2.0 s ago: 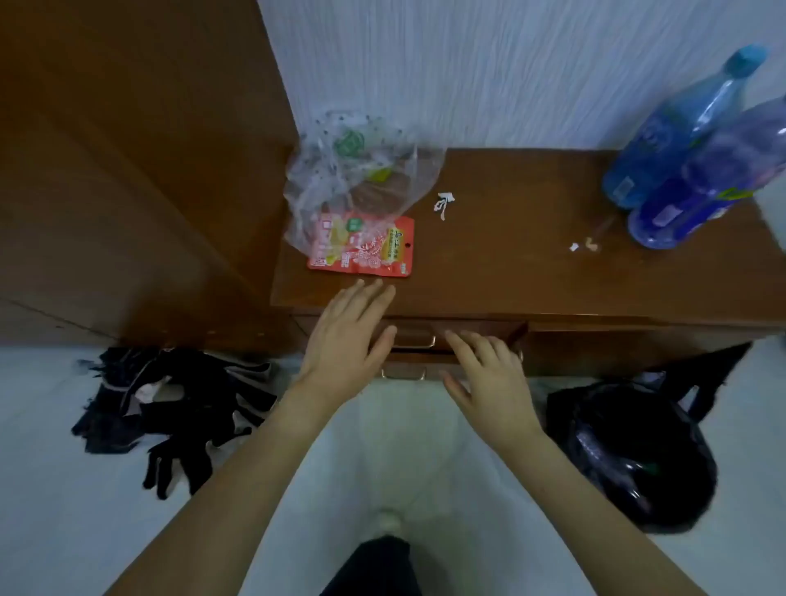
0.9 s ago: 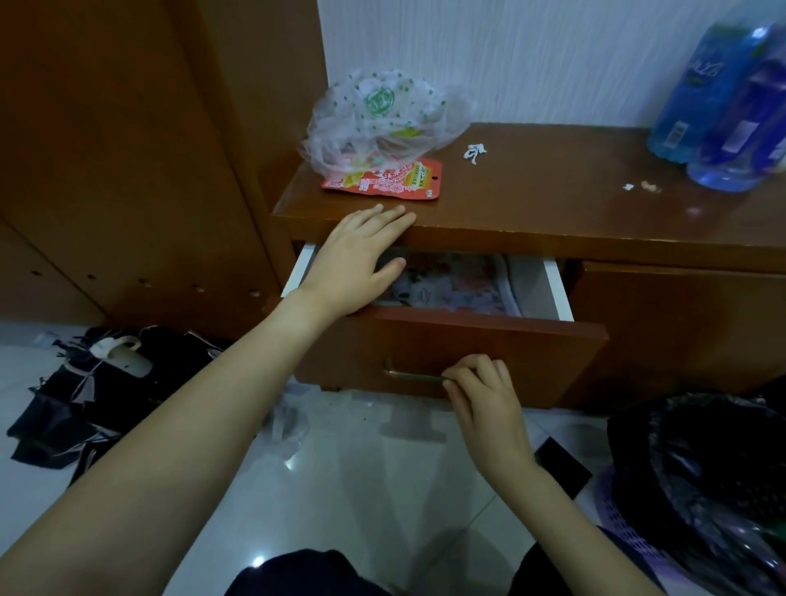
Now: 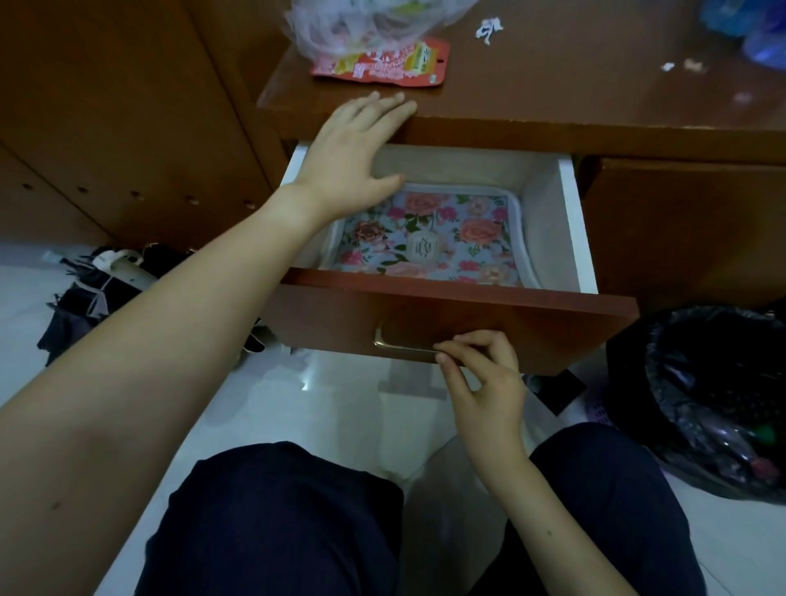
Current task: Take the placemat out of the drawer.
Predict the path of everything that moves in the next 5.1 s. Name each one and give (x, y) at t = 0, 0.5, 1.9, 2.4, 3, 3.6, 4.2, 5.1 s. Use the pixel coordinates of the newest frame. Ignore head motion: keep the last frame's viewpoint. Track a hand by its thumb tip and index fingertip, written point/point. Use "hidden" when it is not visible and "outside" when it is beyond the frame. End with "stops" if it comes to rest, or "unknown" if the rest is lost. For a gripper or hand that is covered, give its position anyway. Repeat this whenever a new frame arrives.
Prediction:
blue placemat with pink roses: (425, 243) (425, 243) (425, 243) (425, 243) (425, 243) (424, 240) (423, 245) (443, 203)
left hand: (400, 179)/(406, 106) (394, 136)/(399, 99) outside (350, 248)/(359, 213) (356, 283)/(342, 251) (356, 287)/(341, 256) (355, 291)/(339, 264) (321, 245)/(312, 227)
right hand: (444, 357)/(440, 344) (521, 225)/(526, 188) outside (484, 273)/(491, 249) (485, 289)/(496, 274) (507, 275)/(515, 241) (489, 271)/(505, 262) (585, 232)/(598, 198)

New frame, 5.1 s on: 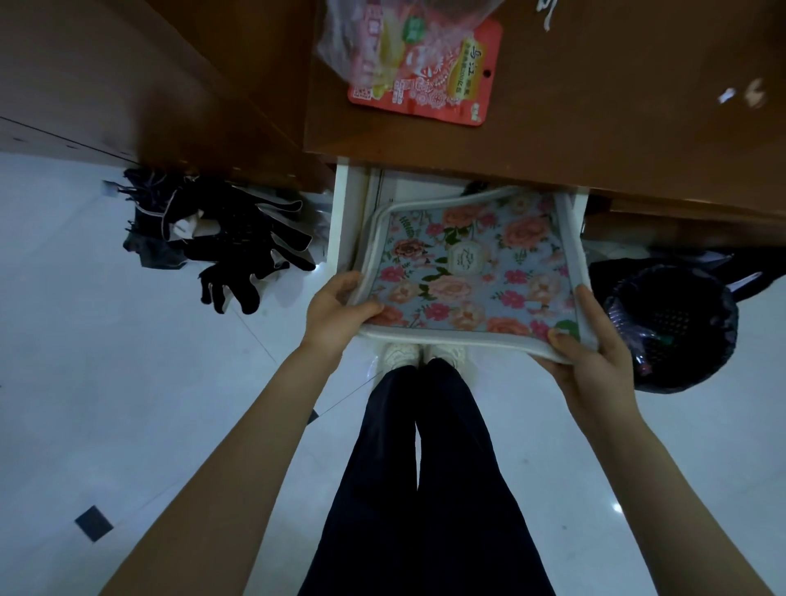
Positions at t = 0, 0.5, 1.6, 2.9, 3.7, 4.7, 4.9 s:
blue placemat with pink roses: (467, 268) (455, 310) hidden hidden outside outside outside
left hand: (381, 307)/(370, 278) (381, 350)/(368, 298) unknown
right hand: (549, 334)/(574, 291) (529, 384)/(533, 322) unknown

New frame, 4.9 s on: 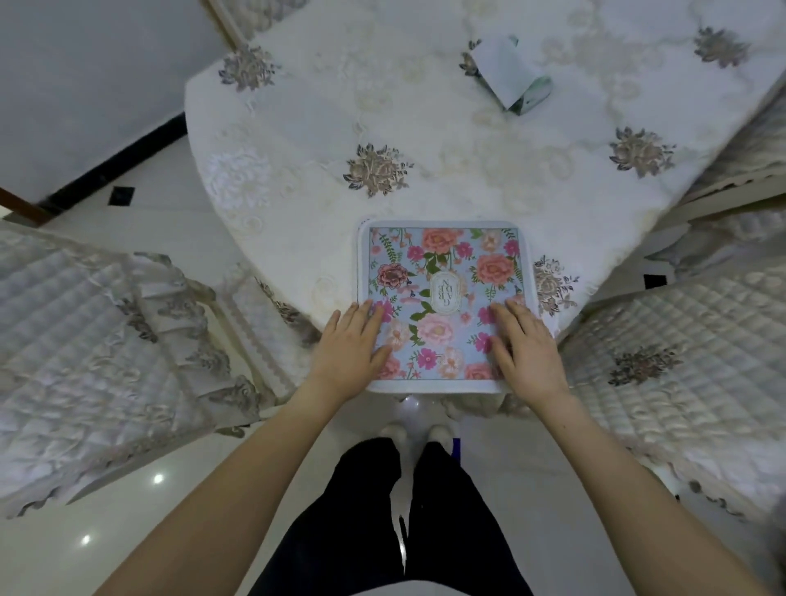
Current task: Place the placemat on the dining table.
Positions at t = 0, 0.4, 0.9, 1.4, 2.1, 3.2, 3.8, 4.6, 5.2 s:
left hand: (389, 341)/(378, 302) (528, 370)/(539, 335) outside outside outside outside outside outside outside
right hand: (494, 333)/(499, 304) (676, 452)/(700, 417) outside outside outside outside outside outside outside

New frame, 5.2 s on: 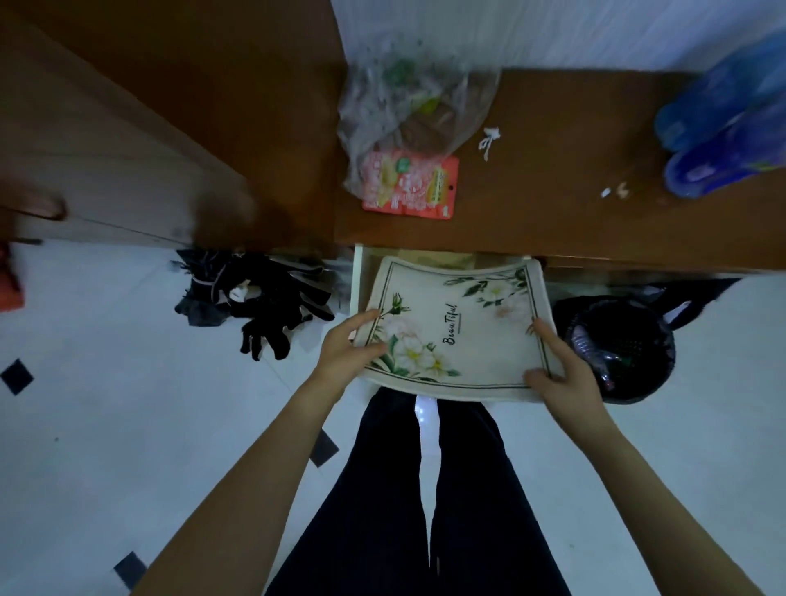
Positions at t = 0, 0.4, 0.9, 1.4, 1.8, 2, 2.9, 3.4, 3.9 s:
white floral placemat with 'Beautiful' lettering: (454, 328) (565, 240) (727, 310) hidden outside hidden outside outside outside
left hand: (386, 344)/(382, 313) (364, 309)/(349, 219) (503, 549)/(435, 441) unknown
right hand: (529, 372)/(531, 322) (754, 398)/outside outside unknown

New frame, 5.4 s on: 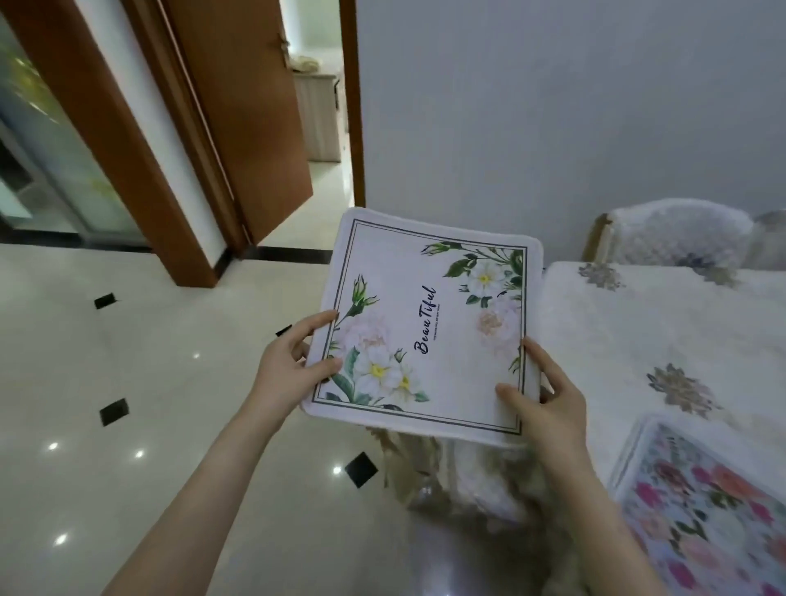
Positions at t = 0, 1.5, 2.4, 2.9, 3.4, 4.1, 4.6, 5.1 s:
white floral placemat with 'Beautiful' lettering: (426, 326) (366, 162) (538, 173) (594, 183) (669, 198) (716, 258) (706, 268) (706, 275)
left hand: (341, 366)/(338, 314) (330, 168)/(340, 149) (514, 171)/(536, 159) (590, 189)/(615, 183) (667, 205)/(696, 197) (722, 265)/(750, 272) (715, 276)/(735, 288) (709, 289)/(732, 306)
right hand: (501, 391)/(522, 341) (384, 196)/(403, 176) (517, 213)/(547, 206) (552, 224)/(577, 227) (619, 236)/(643, 245) (650, 272)/(664, 286) (641, 275)/(646, 289) (663, 289)/(670, 305)

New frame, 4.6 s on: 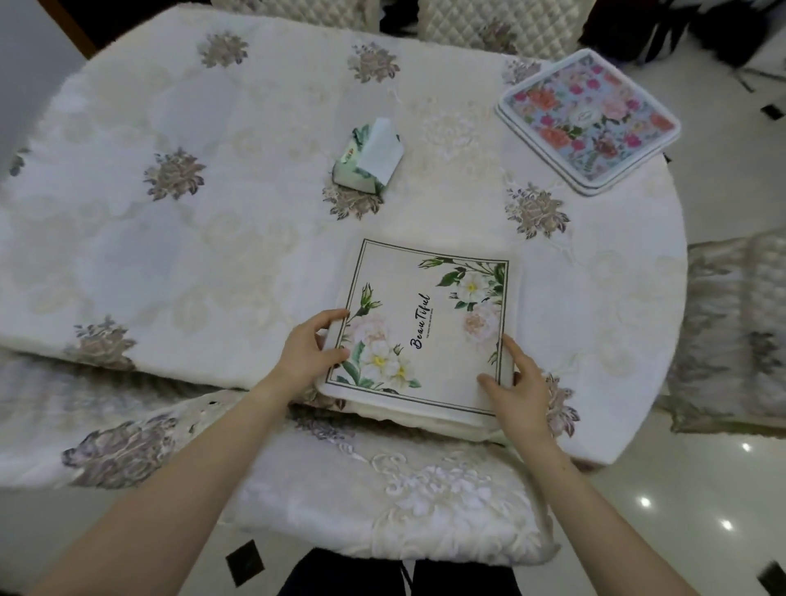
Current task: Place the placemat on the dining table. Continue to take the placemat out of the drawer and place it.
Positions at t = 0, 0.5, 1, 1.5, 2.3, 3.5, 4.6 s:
white floral placemat with 'Beautiful' lettering: (422, 327) (415, 325) (414, 319) (415, 320) (417, 322) (432, 356) hidden
left hand: (346, 355)/(349, 317) (376, 334)/(372, 296) (412, 270)/(415, 240) (378, 272)/(375, 241) (404, 355)/(404, 320) (457, 337)/(458, 304) outside
right hand: (481, 378)/(504, 338) (460, 343)/(472, 311) (418, 264)/(425, 238) (475, 283)/(490, 256) (415, 347)/(426, 316) (573, 374)/(576, 334) outside

